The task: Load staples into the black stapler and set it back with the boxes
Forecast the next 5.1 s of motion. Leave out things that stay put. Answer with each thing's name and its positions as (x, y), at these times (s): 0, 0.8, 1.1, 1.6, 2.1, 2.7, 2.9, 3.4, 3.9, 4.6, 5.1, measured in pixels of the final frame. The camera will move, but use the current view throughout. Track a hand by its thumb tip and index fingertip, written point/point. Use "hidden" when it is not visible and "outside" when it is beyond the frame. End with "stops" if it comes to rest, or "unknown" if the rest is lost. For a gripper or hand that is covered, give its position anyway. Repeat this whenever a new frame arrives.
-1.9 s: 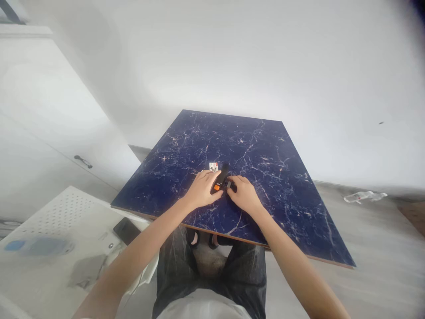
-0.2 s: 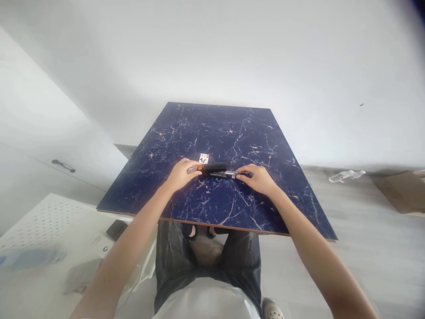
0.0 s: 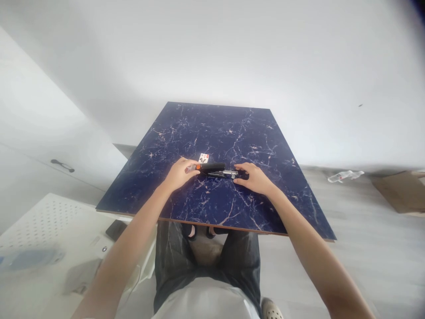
black stapler with orange button: (211, 168) (208, 168) (208, 167) (208, 167) (208, 167) (209, 167) (209, 168) (209, 167) (209, 167) (208, 167) (219, 173)
silver strip of staples: hidden (241, 173) (244, 173) (245, 174) (229, 170) (226, 170) (226, 170) (225, 170) hidden hidden hidden
right hand: (235, 179)/(233, 167) (245, 173)/(240, 171) (246, 173)/(243, 173) (248, 176)/(245, 176) (232, 171)/(231, 169) (230, 171)/(230, 171) (230, 171)/(230, 171) (229, 171)/(229, 172) (235, 171)/(233, 170) (224, 173)/(221, 168) (216, 168)/(224, 159)

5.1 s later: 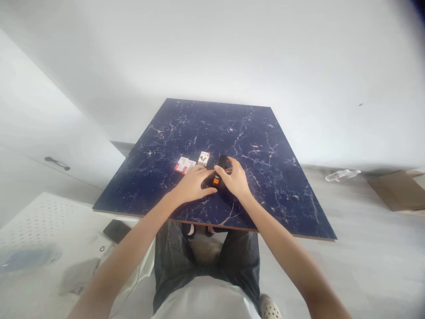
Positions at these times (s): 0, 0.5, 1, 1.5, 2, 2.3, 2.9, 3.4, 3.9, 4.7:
black stapler with orange button: (220, 172) (220, 171) (221, 170) (222, 170) (222, 171) (222, 171) (223, 171) (245, 161) (290, 152) (294, 153)
small white printed staple box: (204, 158) (204, 158) (204, 158) (204, 158) (209, 159) (214, 162) (213, 162) (235, 155) (276, 147) (279, 147)
red and white staple box: (185, 166) (185, 168) (193, 172) (210, 178) (211, 178) (211, 179) (212, 178) (236, 169) (279, 158) (282, 159)
left hand: (214, 188)/(216, 172) (178, 173)/(185, 160) (195, 182)/(202, 165) (214, 189)/(219, 167) (207, 158)/(212, 154) (212, 163)/(218, 160) (210, 188)/(218, 168) (233, 177)/(238, 161) (278, 167)/(279, 155) (213, 166)/(216, 164)
right hand: (217, 167)/(225, 158) (217, 168)/(222, 161) (217, 168)/(222, 161) (219, 168)/(220, 161) (222, 165)/(221, 161) (222, 165)/(221, 161) (224, 167)/(224, 161) (248, 159)/(247, 156) (290, 158)/(291, 152) (218, 167)/(214, 159)

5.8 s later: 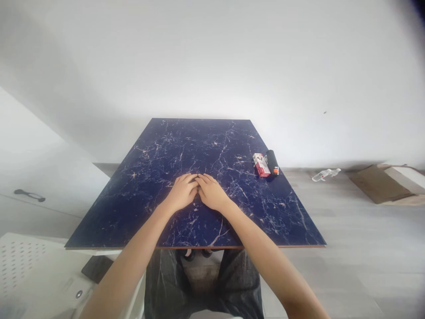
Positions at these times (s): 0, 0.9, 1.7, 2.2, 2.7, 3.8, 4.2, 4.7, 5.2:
black stapler with orange button: (272, 163) (272, 163) (267, 156) (220, 154) (143, 164) (138, 169) (136, 168) (141, 169) (141, 168)
small white printed staple box: (258, 159) (258, 159) (253, 159) (211, 157) (141, 160) stops
red and white staple box: (263, 169) (263, 169) hidden hidden (135, 172) (125, 168) stops
left hand: (196, 187)/(201, 183) (196, 187)/(203, 179) (195, 182)/(200, 179) (185, 176)/(190, 170) (145, 174)/(143, 165) (134, 176)/(132, 170) (135, 176)/(132, 170) (138, 179)/(134, 168) (142, 178)/(138, 170)
right hand: (200, 187)/(195, 179) (202, 188)/(195, 175) (254, 166)/(258, 158) (210, 163)/(214, 158) (147, 166)/(152, 152) (164, 166)/(160, 167) (169, 154)/(169, 154) (164, 166)/(160, 164) (162, 169)/(157, 157)

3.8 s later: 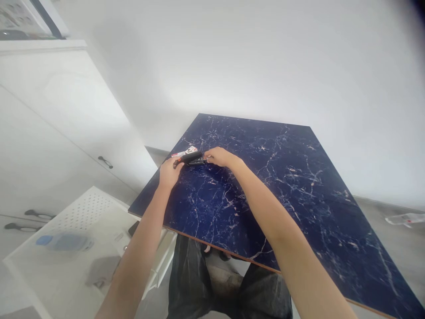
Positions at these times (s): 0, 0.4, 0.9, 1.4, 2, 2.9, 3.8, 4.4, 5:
black stapler with orange button: (190, 159) (189, 158) (192, 159) (193, 159) (194, 158) (200, 158) (201, 161) (224, 174) (256, 197)
small white printed staple box: (191, 150) (191, 150) (191, 150) (191, 150) (191, 150) (191, 150) (195, 154) (217, 166) (244, 178)
red and white staple box: (178, 155) (178, 155) (178, 155) (178, 155) (184, 159) (192, 165) (193, 165) (215, 180) hidden
left hand: (183, 164)/(182, 158) (184, 164)/(182, 158) (186, 167)/(184, 157) (189, 168)/(187, 159) (182, 157)/(187, 157) (181, 157)/(182, 152) (195, 174)/(199, 152) (223, 192)/(225, 168) (255, 213)/(253, 190)
right hand: (210, 160)/(205, 160) (216, 149)/(215, 149) (209, 160)/(205, 157) (207, 162)/(204, 150) (210, 161)/(207, 159) (197, 163)/(201, 155) (211, 166)/(206, 154) (231, 180)/(226, 175) (260, 206)/(253, 198)

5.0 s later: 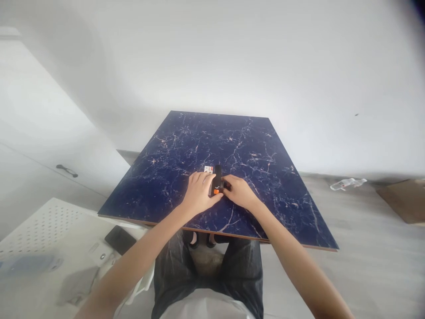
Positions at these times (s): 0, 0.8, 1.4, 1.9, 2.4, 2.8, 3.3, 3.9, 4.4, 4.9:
black stapler with orange button: (218, 180) (213, 176) (212, 175) (211, 175) (212, 175) (212, 175) (211, 175) (212, 175) (211, 174) (216, 174)
silver strip of staples: hidden hidden (227, 188) (228, 188) (229, 177) (228, 177) (229, 177) hidden hidden hidden
left hand: (220, 195)/(217, 175) (203, 177)/(204, 174) (200, 177)/(201, 172) (199, 178)/(200, 172) (198, 178)/(199, 172) (198, 178)/(199, 172) (198, 178)/(199, 172) (199, 180)/(200, 170) (200, 180)/(202, 171) (211, 190)/(211, 178)
right hand: (225, 189)/(219, 183) (223, 182)/(223, 181) (237, 183)/(235, 177) (232, 189)/(230, 189) (233, 178)/(232, 176) (232, 178)/(232, 177) (235, 177)/(234, 176) (235, 178)/(232, 178) (227, 179)/(225, 175) (224, 176)/(227, 169)

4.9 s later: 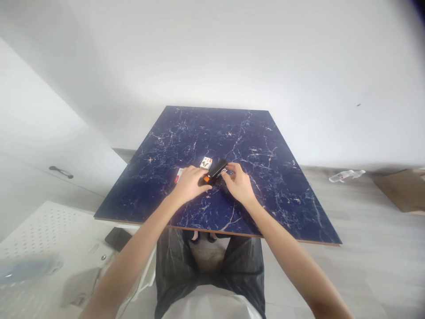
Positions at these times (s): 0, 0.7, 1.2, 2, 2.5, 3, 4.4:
black stapler with orange button: (215, 172) (221, 174) (221, 174) (221, 175) (222, 175) (224, 174) (282, 156)
small white printed staple box: (206, 163) (206, 163) (206, 163) (206, 163) (213, 169) (215, 168) (271, 150)
red and white staple box: (181, 175) (189, 175) (211, 182) (212, 182) (212, 184) (214, 183) (274, 162)
left hand: (211, 188)/(211, 175) (188, 182)/(191, 164) (214, 194)/(216, 176) (199, 163)/(205, 156) (210, 174)/(216, 165) (213, 193)/(220, 173) (273, 169)/(273, 152)
right hand: (224, 173)/(227, 166) (219, 176)/(224, 163) (221, 176)/(223, 165) (224, 173)/(224, 166) (225, 172)/(224, 166) (227, 172)/(226, 166) (289, 158)/(284, 159)

